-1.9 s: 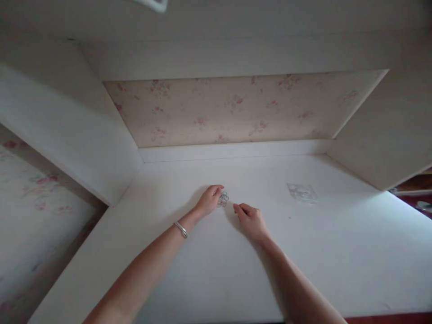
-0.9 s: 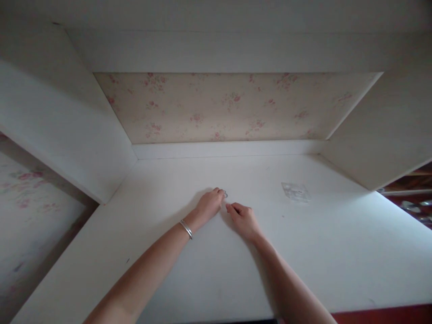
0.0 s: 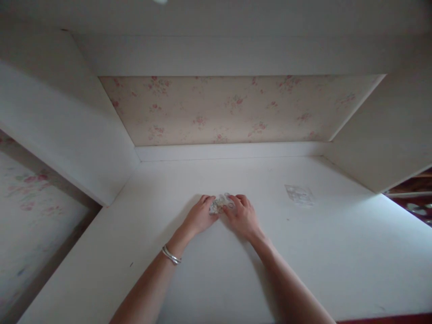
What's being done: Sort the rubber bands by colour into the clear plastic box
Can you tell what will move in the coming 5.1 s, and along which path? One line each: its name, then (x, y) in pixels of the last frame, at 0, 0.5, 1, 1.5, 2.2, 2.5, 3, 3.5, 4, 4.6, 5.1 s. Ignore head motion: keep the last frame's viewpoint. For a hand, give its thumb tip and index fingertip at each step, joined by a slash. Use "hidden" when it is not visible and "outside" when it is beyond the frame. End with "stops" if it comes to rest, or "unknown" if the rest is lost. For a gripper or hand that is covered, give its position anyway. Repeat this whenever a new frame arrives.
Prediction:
yellow rubber band: hidden hidden hidden hidden hidden (216, 207) (215, 208) (214, 212) hidden hidden (208, 228)
left hand: (218, 214)/(218, 199) (211, 211)/(210, 202) (210, 209)/(213, 203) (211, 210)/(213, 206) (209, 210)/(213, 207) (210, 209)/(213, 206) (212, 209)/(215, 211) (210, 213)/(213, 216) (207, 229)/(210, 234) (202, 214)/(202, 215) (203, 215)/(203, 216)
right hand: (226, 207)/(228, 197) (219, 205)/(214, 206) (231, 199)/(228, 194) (236, 208)/(232, 208) (233, 211)/(227, 212) (230, 209)/(225, 206) (220, 212)/(217, 212) (220, 211)/(220, 216) (221, 212)/(220, 215) (212, 229)/(209, 231) (213, 224)/(211, 227)

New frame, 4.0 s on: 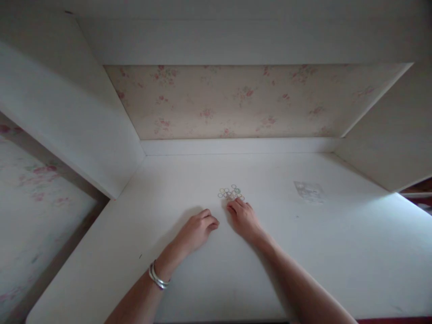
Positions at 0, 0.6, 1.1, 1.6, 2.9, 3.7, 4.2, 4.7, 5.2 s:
left hand: (216, 224)/(219, 229) (211, 209)/(211, 210) (212, 210)/(211, 211) (212, 210)/(212, 210) (212, 210)/(212, 210) (222, 193)/(224, 192) (220, 193)/(221, 195) (223, 193)/(222, 194) (223, 189)/(224, 192)
right hand: (230, 207)/(228, 210) (221, 224)/(218, 226) (222, 220)/(219, 222) (232, 207)/(227, 208) (219, 225)/(215, 228) (248, 200)/(242, 194) (246, 198)/(244, 200) stops

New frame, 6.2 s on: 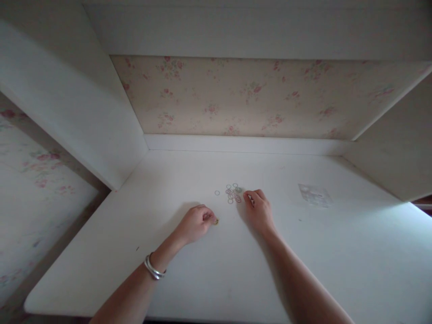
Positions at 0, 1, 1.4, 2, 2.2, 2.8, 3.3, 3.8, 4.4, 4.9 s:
orange rubber band: hidden hidden hidden hidden hidden hidden hidden (230, 202) (231, 209) (221, 219)
left hand: (214, 217)/(214, 223) (210, 217)/(211, 220) (210, 228)/(216, 219) (212, 225)/(215, 222) (213, 224)/(216, 221) (214, 225)/(216, 221) (215, 226)/(217, 220) (212, 214)/(214, 216) stops
right hand: (246, 196)/(242, 195) (220, 224)/(215, 227) (222, 222)/(217, 225) (221, 223)/(221, 224) (222, 222)/(220, 224) (222, 221)/(221, 224) (223, 220)/(222, 223) (235, 210)/(233, 212) (234, 210)/(231, 213) (226, 223)/(223, 226)

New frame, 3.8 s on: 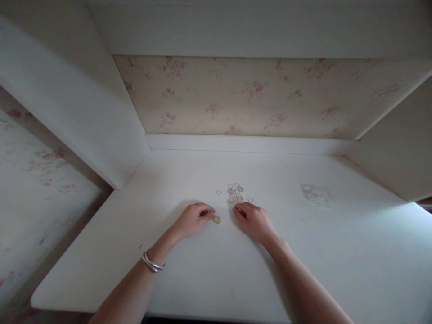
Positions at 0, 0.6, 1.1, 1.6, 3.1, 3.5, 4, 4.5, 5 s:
orange rubber band: (232, 201) (232, 208) (223, 218) stops
left hand: (214, 213)/(216, 215) (213, 212)/(215, 214) (213, 212)/(216, 214) (213, 213)/(215, 215) (226, 215)/(227, 219) (226, 216)/(226, 222) (211, 208)/(212, 211) (215, 226)/(214, 219) (215, 223)/(214, 220)
right hand: (237, 209)/(235, 211) (236, 209)/(233, 212) (228, 222)/(225, 225) (233, 215)/(229, 218) (255, 203)/(250, 204) (254, 205)/(250, 205) (255, 205)/(251, 201) (247, 210)/(245, 215) (227, 220)/(222, 223)

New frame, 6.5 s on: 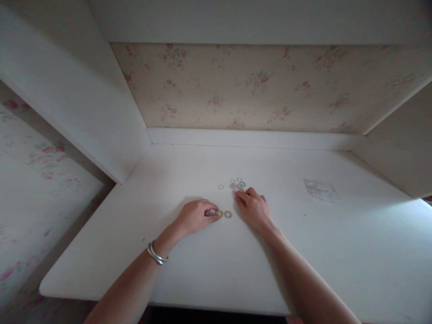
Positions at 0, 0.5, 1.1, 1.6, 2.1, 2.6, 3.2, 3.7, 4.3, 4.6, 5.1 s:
left hand: (220, 216)/(218, 214) (216, 205)/(217, 207) (214, 204)/(217, 207) (216, 200)/(217, 202) (239, 188)/(239, 186) (238, 185)/(238, 187) (231, 209)/(233, 210) (232, 217)/(234, 218) (212, 194)/(212, 195) (213, 195)/(214, 197) (212, 196)/(214, 198)
right hand: (239, 197)/(236, 195) (238, 201)/(235, 203) (232, 216)/(228, 216) (243, 204)/(237, 205) (256, 193)/(251, 194) (255, 193)/(249, 194) (254, 194)/(248, 194) (253, 195)/(247, 195) (255, 193)/(251, 194) (252, 194)/(249, 194) (244, 194)/(242, 193)

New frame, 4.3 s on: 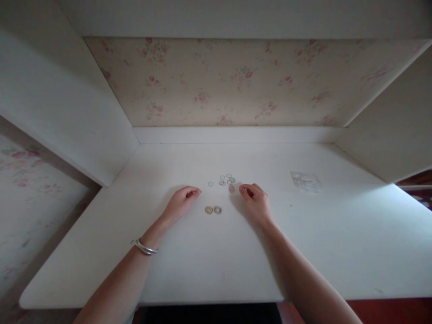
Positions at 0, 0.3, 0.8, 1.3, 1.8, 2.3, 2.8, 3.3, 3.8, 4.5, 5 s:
red rubber band: (232, 189) (232, 189) (231, 188) (232, 190) (231, 194) (217, 210) stops
pink rubber band: hidden hidden hidden hidden (229, 188) (229, 188) (229, 188) (230, 188) (231, 193) (224, 208) (226, 208)
right hand: (242, 188)/(239, 189) (240, 189)/(237, 189) (232, 190)/(231, 188) (235, 190)/(233, 188) (232, 195)/(231, 198) (221, 210)/(216, 211) (228, 202)/(225, 202) (234, 195)/(231, 189) (234, 195)/(231, 198) (229, 209)/(225, 211) (234, 195)/(231, 197)

